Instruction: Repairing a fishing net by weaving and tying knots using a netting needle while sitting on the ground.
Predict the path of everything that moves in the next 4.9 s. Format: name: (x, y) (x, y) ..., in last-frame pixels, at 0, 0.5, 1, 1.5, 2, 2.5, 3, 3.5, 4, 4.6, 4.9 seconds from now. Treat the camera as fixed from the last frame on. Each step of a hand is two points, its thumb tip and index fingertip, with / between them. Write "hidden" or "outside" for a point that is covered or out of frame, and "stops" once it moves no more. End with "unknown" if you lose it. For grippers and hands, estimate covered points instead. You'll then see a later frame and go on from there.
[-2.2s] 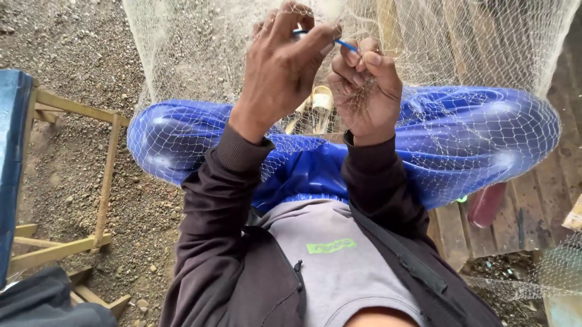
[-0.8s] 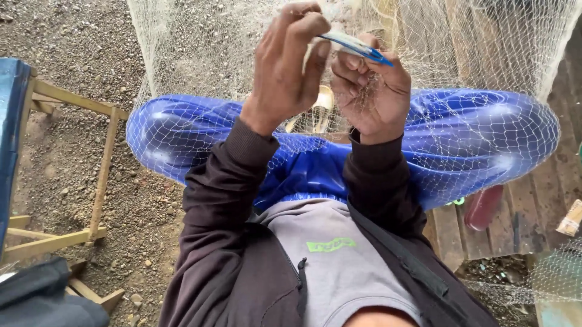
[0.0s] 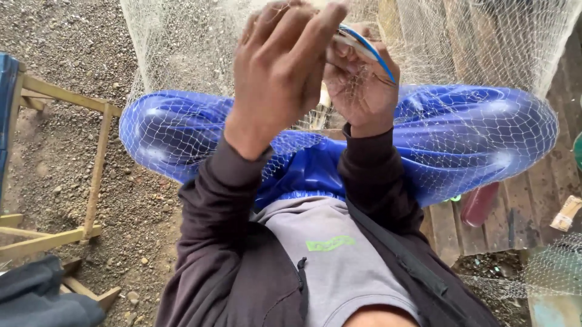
blue netting needle: (349, 36) (365, 101) (312, 53) (326, 52) (350, 79) (263, 217) (285, 196) hidden hidden (298, 201) (296, 190)
white fishing net: (362, 76) (364, 69) (363, 74) (368, 71) (371, 72) (358, 72) (357, 76) (347, 87) (346, 87) (372, 82) (371, 81)
left hand: (328, 33)/(342, 4) (396, 143)/(404, 146) (320, 43)/(317, 43) (343, 45)/(344, 35) (360, 93)/(368, 56) (265, 202)/(282, 193) (288, 179)/(303, 164) (288, 172)/(300, 157) (287, 175)/(301, 156) (300, 197)/(324, 174) (298, 184)/(314, 157)
right hand: (376, 44)/(365, 33) (367, 47)/(373, 45) (370, 47)/(371, 55) (370, 44)/(372, 49) (373, 46)/(372, 47) (363, 46)/(369, 49) (361, 58)/(367, 65) (351, 70)/(357, 76) (351, 72)/(353, 80) (393, 58)/(385, 65) (390, 53)/(386, 58)

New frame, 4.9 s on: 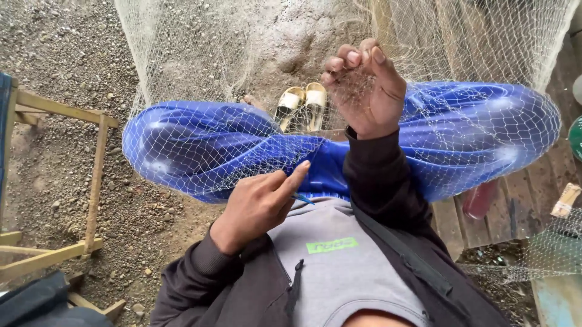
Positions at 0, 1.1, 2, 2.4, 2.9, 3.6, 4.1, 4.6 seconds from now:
blue netting needle: (291, 194) (294, 37) (317, 24) (326, 30) (334, 46) (344, 41) (334, 82) (249, 52)
left hand: (293, 188)/(306, 160) (306, 31)/(309, 21) (319, 16)/(311, 15) (329, 24)/(326, 21) (352, 58)/(324, 49) (369, 45)/(370, 38) (358, 133)/(357, 101) (295, 49)/(286, 52)
right hand: (375, 55)/(371, 60) (374, 55)/(370, 59) (364, 58)/(356, 61) (363, 57)/(346, 49) (372, 49)/(347, 53) (369, 47)/(363, 51) (351, 71)/(353, 71) (350, 51)/(351, 58)

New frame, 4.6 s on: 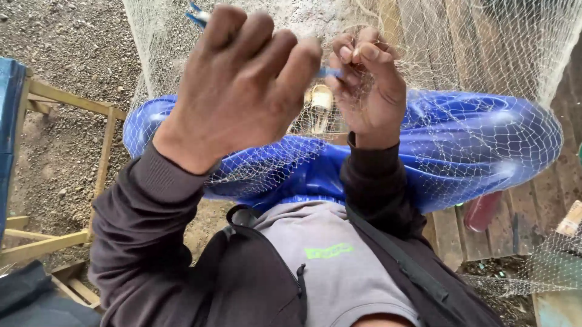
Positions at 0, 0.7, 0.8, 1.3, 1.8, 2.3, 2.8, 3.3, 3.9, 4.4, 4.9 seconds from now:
blue netting needle: (264, 47) (324, 79) (313, 73) (265, 5) (223, 86) (247, 213) (289, 216) (297, 194) (304, 175) (226, 75) (332, 33)
white fishing net: (364, 80) (363, 80) (359, 81) (364, 78) (361, 81) (362, 81) (357, 87) (365, 76) (367, 70) (378, 67) (378, 73)
left hand: (310, 47)/(301, 49) (341, 92)/(344, 67) (341, 101)/(348, 63) (248, 49)/(257, 66) outside (285, 213)/(297, 195) (296, 203)/(312, 187) (294, 184)/(313, 156) (303, 155)/(318, 134) (247, 84)/(236, 54) (327, 36)/(334, 30)
right hand: (367, 51)/(366, 58) (366, 55)/(362, 56) (363, 56)/(361, 59) (370, 53)/(364, 59) (368, 61)/(366, 65) (366, 63)/(367, 66) (358, 76)/(357, 79) (372, 58)/(366, 56) (373, 41)/(368, 40) (381, 50)/(392, 35) (379, 59)/(386, 46)

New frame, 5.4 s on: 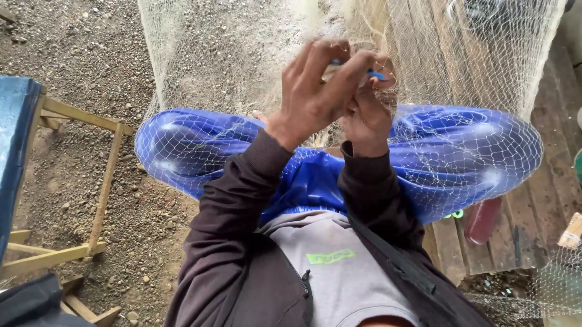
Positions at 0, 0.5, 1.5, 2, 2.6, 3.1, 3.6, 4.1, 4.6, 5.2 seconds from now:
blue netting needle: (344, 65) (291, 190) (271, 159) (286, 187) (306, 226) (309, 233) (307, 243) (218, 187) (323, 79) (325, 56)
white fishing net: (371, 93) (366, 87) (351, 94) (355, 91) (357, 90) (360, 84) (367, 89) (367, 88) (363, 88) (362, 89)
left hand: (369, 62)/(368, 51) (293, 179)/(310, 170) (268, 154)/(269, 135) (298, 182)/(301, 167) (316, 215)/(327, 211) (319, 228)/(329, 221) (313, 234)/(323, 228) (230, 188)/(238, 162) (316, 83)/(326, 72) (322, 57)/(320, 49)
right hand: (362, 84)/(368, 63) (359, 64)/(371, 60) (365, 75)/(351, 80) (363, 67)/(356, 78) (366, 68)/(361, 78) (366, 63)/(355, 75) (373, 65)/(366, 79) (374, 67)/(368, 74) (370, 63)/(365, 74) (369, 66)/(363, 74)

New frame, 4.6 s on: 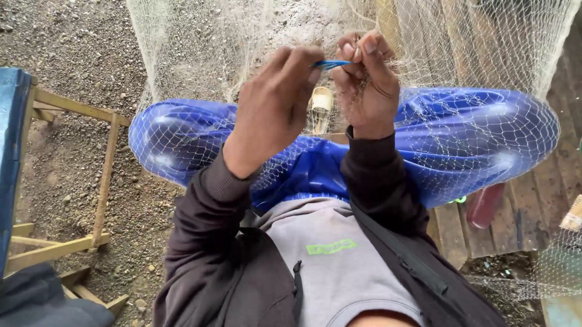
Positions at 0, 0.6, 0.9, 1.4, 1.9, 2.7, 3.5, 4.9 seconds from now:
blue netting needle: (318, 65) (320, 41) (329, 44) (347, 40) (278, 89) (318, 30) (323, 226) (291, 190)
white fishing net: (362, 74) (360, 76) (354, 79) (362, 81) (363, 72) (369, 70) (353, 71) (349, 91)
left hand: (311, 71)/(321, 58) (317, 42)/(314, 33) (327, 47)/(323, 41) (367, 41)/(377, 16) (308, 78)/(328, 76) (331, 25)/(327, 34) (339, 202)/(351, 222) (294, 156)/(303, 137)
right hand: (369, 47)/(364, 59) (368, 50)/(362, 59) (359, 55)/(354, 55) (355, 58)/(350, 47) (356, 47)/(351, 61) (358, 40)/(355, 49) (352, 43)/(352, 57) (356, 68)/(348, 80)

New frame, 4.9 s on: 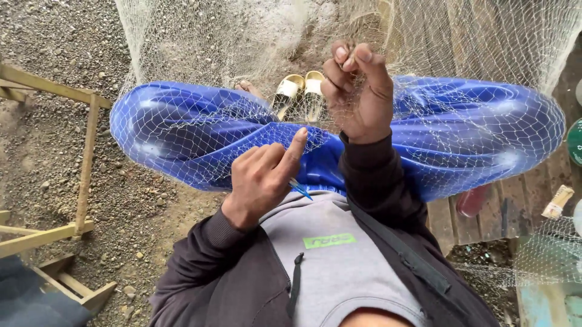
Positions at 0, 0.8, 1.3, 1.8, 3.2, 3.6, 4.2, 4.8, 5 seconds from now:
blue netting needle: (289, 183) (276, 173) (331, 70) (318, 33) (368, 10) (329, 25) (281, 36) (305, 59) (336, 102)
white fishing net: (355, 80) (358, 73) (361, 69) (361, 72) (360, 69) (356, 64) (359, 63) (355, 61) (353, 62)
left hand: (294, 147)/(304, 128) (292, 145)/(280, 118) (342, 85)/(356, 67) (315, 36)/(318, 15) (378, 24)/(373, 7) (330, 53)/(344, 30) (310, 29)/(319, 30) (347, 65)/(348, 55) (371, 118)/(382, 120)
right hand: (364, 56)/(355, 69) (364, 50)/(359, 60) (366, 45)/(361, 61) (369, 48)/(360, 60) (357, 44)/(359, 44) (358, 30)/(363, 50) (367, 32)/(360, 49) (361, 36)/(358, 52) (357, 39)/(356, 55)

